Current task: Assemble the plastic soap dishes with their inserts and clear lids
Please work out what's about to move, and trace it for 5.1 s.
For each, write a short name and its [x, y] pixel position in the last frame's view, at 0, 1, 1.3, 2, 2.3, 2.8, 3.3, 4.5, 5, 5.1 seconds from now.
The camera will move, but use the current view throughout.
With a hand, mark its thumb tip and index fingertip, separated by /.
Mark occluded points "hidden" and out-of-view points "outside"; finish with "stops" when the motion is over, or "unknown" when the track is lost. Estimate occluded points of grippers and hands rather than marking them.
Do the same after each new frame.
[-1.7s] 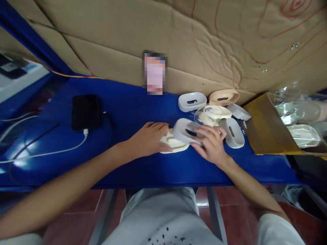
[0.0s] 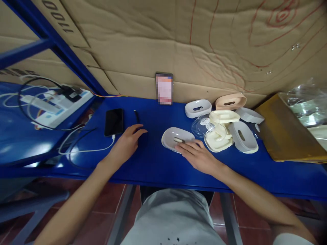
grey soap dish: [178, 140] [178, 140] [178, 140] [177, 141] [182, 142] [181, 145] [182, 146] [250, 165] [270, 167] [270, 167]
grey soap dish: [244, 137] [244, 137] [244, 137] [244, 137] [244, 137] [244, 137] [244, 137] [244, 137] [241, 136] [233, 138]
clear plastic lid: [203, 126] [203, 126] [203, 126] [202, 129] [194, 137] [184, 144] [184, 145] [253, 164] [272, 165] [272, 165]
clear plastic lid: hidden hidden hidden hidden [202, 125] [202, 125] [202, 125] [202, 125] [190, 142] [177, 144]
left hand: [138, 138]/[150, 132] [173, 154]/[179, 129] [174, 154]/[180, 130] [169, 153]/[176, 129] [174, 155]/[178, 126] [175, 158]/[181, 129] [175, 159]/[182, 133] [180, 147]/[190, 138] [182, 149]/[192, 143] [171, 152]/[179, 144]
right hand: [187, 153]/[175, 147] [192, 151]/[179, 147] [196, 148]/[182, 143] [203, 141]/[204, 126] [194, 149]/[195, 129] [184, 158]/[181, 137] [182, 159]/[180, 138] [258, 184]/[255, 166] [237, 147]/[238, 139] [233, 155]/[233, 145]

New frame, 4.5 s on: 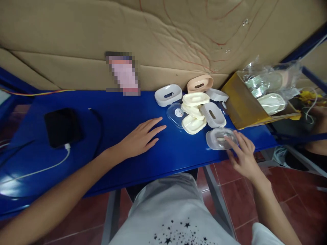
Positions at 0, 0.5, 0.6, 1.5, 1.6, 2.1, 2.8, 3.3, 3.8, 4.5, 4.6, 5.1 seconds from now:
grey soap dish: [221, 139] [234, 136] stops
grey soap dish: [214, 114] [212, 116] [207, 119] [178, 139] [181, 138] [173, 142] [166, 145] [166, 145] [174, 136] [172, 135] [172, 135] [195, 134]
cream soap dish insert: [194, 124] [194, 124] [194, 124] [187, 146] [179, 139] [172, 142] [167, 145] [171, 141] [174, 137] [174, 137] [174, 137] [187, 135]
clear plastic lid: [223, 137] [236, 135] stops
clear plastic lid: [176, 114] [166, 131] [153, 136] [146, 121] [146, 121] [146, 121] [159, 128] [166, 143] [174, 135] [173, 134] [172, 133] [195, 132]
left hand: [158, 138]/[166, 127] [160, 140]/[169, 131] [150, 146]/[156, 135] [170, 155]/[175, 147] [172, 151]/[178, 144] [164, 156]/[165, 147] [153, 136]/[154, 126] [162, 160]/[167, 149] [169, 149]/[174, 134] [171, 148]/[174, 133] [171, 148]/[174, 133] [170, 119]/[173, 106]
right hand: [227, 152]/[224, 139] [210, 126]/[210, 119] [207, 134]/[206, 125] [193, 151]/[191, 136] [191, 152]/[188, 138] [184, 152]/[177, 144] [178, 156]/[180, 136] [180, 155]/[179, 138] [186, 147]/[186, 130] [185, 146]/[184, 129] [185, 146]/[183, 129] [195, 146]/[196, 131]

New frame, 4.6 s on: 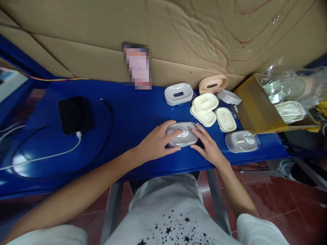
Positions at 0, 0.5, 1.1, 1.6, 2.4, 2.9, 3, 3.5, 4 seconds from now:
grey soap dish: [182, 135] [212, 139] [228, 145] stops
grey soap dish: [178, 94] [179, 93] [161, 101] [163, 106] [171, 121] [165, 114] [165, 114] [157, 129] [159, 127]
cream soap dish insert: [181, 135] [194, 135] [210, 135] stops
cream soap dish insert: [205, 103] [205, 103] [206, 103] [170, 125] [171, 125] [165, 117] [165, 116] [157, 130] [160, 128]
clear plastic lid: [182, 133] [210, 136] [227, 142] stops
left hand: [178, 147]/[182, 132] [179, 117]/[183, 104] [158, 111]/[157, 107] [161, 118]/[161, 114] [163, 133]/[167, 120] [155, 125]/[160, 117] [157, 124]/[158, 119] [161, 109]/[161, 99] [162, 109]/[155, 99]
right hand: [192, 146]/[192, 128] [202, 147]/[206, 132] [202, 113]/[201, 105] [172, 132]/[166, 133] [181, 133]/[179, 124] [175, 126]/[162, 119] [171, 127]/[163, 121] [161, 132]/[159, 127] [170, 124]/[164, 116]

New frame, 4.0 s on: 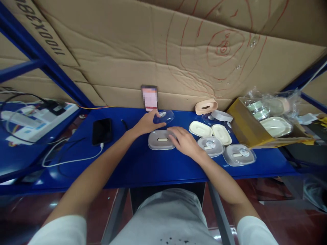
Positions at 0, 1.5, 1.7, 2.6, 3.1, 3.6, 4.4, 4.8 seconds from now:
grey soap dish: [161, 140] [165, 132] [165, 134] [147, 120] stops
grey soap dish: [222, 116] [222, 116] [222, 116] [222, 116] [221, 116] [185, 125] [190, 127] [185, 124]
cream soap dish insert: [162, 140] [165, 132] [164, 135] [148, 120] stops
cream soap dish insert: [200, 129] [200, 129] [195, 128] [171, 137] stops
clear plastic lid: [164, 117] [165, 130] [166, 133] [147, 118] stops
left hand: [165, 126]/[160, 119] [169, 141]/[172, 128] [166, 144]/[170, 132] [169, 150]/[169, 148] [165, 150]/[171, 140] [164, 151]/[170, 137] [165, 150]/[167, 128] [166, 149]/[166, 126]
right hand: [170, 136]/[166, 130] [176, 137]/[174, 126] [194, 122]/[192, 118] [198, 148]/[191, 136] [204, 120]/[202, 116] [189, 132]/[183, 125] [189, 135]/[186, 125] [188, 132]/[181, 126]

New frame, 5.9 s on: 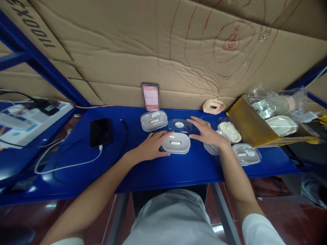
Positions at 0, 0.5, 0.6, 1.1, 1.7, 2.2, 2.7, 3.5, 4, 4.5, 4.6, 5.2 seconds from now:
grey soap dish: [154, 120] [154, 120] [154, 120] [154, 120] [154, 120] [156, 120] [184, 129] [191, 120] stops
grey soap dish: [176, 143] [171, 145] [172, 144] [171, 140] [171, 140] [198, 117] [206, 115] stops
peach soap dish: [214, 106] [214, 106] [214, 106] [214, 106] [214, 106] [214, 106] [222, 105] [188, 143] [172, 150] [172, 148] [172, 148] [163, 144]
cream soap dish insert: [176, 143] [171, 145] [172, 144] [170, 140] [172, 141] [199, 118] [206, 115] stops
cream soap dish insert: [230, 132] [230, 132] [230, 132] [230, 132] [230, 132] [230, 132] [230, 132] [230, 132] [230, 132] [229, 129] [229, 127] [193, 144]
clear plastic lid: [154, 118] [154, 118] [154, 118] [154, 118] [154, 118] [156, 117] [184, 127] [192, 118] stops
clear plastic lid: [180, 127] [182, 126] [181, 130] [171, 138] [171, 137] [199, 115] [207, 113] stops
left hand: [169, 153]/[174, 133] [165, 157]/[169, 130] [166, 155]/[168, 128] [168, 153]/[171, 129] [169, 152]/[171, 130] [156, 129]/[155, 119] [179, 142]/[185, 129] [170, 160]/[172, 146] [164, 165]/[162, 156] [165, 163]/[163, 155] [165, 164]/[163, 155] [149, 155]/[150, 151]
right hand: [189, 135]/[186, 121] [186, 135]/[184, 123] [186, 136]/[183, 125] [179, 149]/[172, 146] [179, 148]/[168, 140] [205, 121]/[203, 110] [218, 108]/[220, 103] [185, 156]/[179, 143] [223, 125]/[225, 118] [232, 141]/[231, 138] [231, 139]/[230, 138] [201, 155]/[199, 155]

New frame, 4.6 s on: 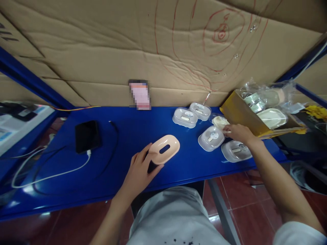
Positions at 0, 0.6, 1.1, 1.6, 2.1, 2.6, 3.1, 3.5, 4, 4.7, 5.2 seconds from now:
peach soap dish: [164, 149] [154, 146] [164, 156] [162, 158] [172, 144] [167, 146] [157, 139] [157, 138] [157, 140] [156, 141] [165, 140]
cream soap dish insert: [221, 124] [183, 146] [166, 166] [162, 159] [171, 145] [162, 146] [153, 140] [154, 138] hidden hidden [155, 142]
clear plastic lid: [217, 114] [217, 114] [217, 114] [217, 114] [218, 111] [210, 115] [159, 137] [160, 135] [160, 138] [159, 138] [167, 138]
left hand: [160, 164]/[158, 155] [142, 157]/[143, 152] [158, 172]/[158, 162] [160, 171]/[158, 158] [167, 156]/[169, 145] [164, 158]/[164, 129] [157, 151]/[158, 128] [157, 150]/[157, 125] [158, 152]/[160, 127] [160, 151]/[162, 127] [164, 155]/[165, 126]
right hand: [225, 134]/[224, 133] [195, 153]/[193, 153] [213, 124]/[210, 120] [214, 122]/[216, 112] [215, 114]/[219, 109] [219, 119]/[215, 112] [167, 151]/[162, 137] [171, 147]/[162, 135] [169, 149]/[157, 142] [168, 149]/[157, 140] [180, 147]/[172, 132]

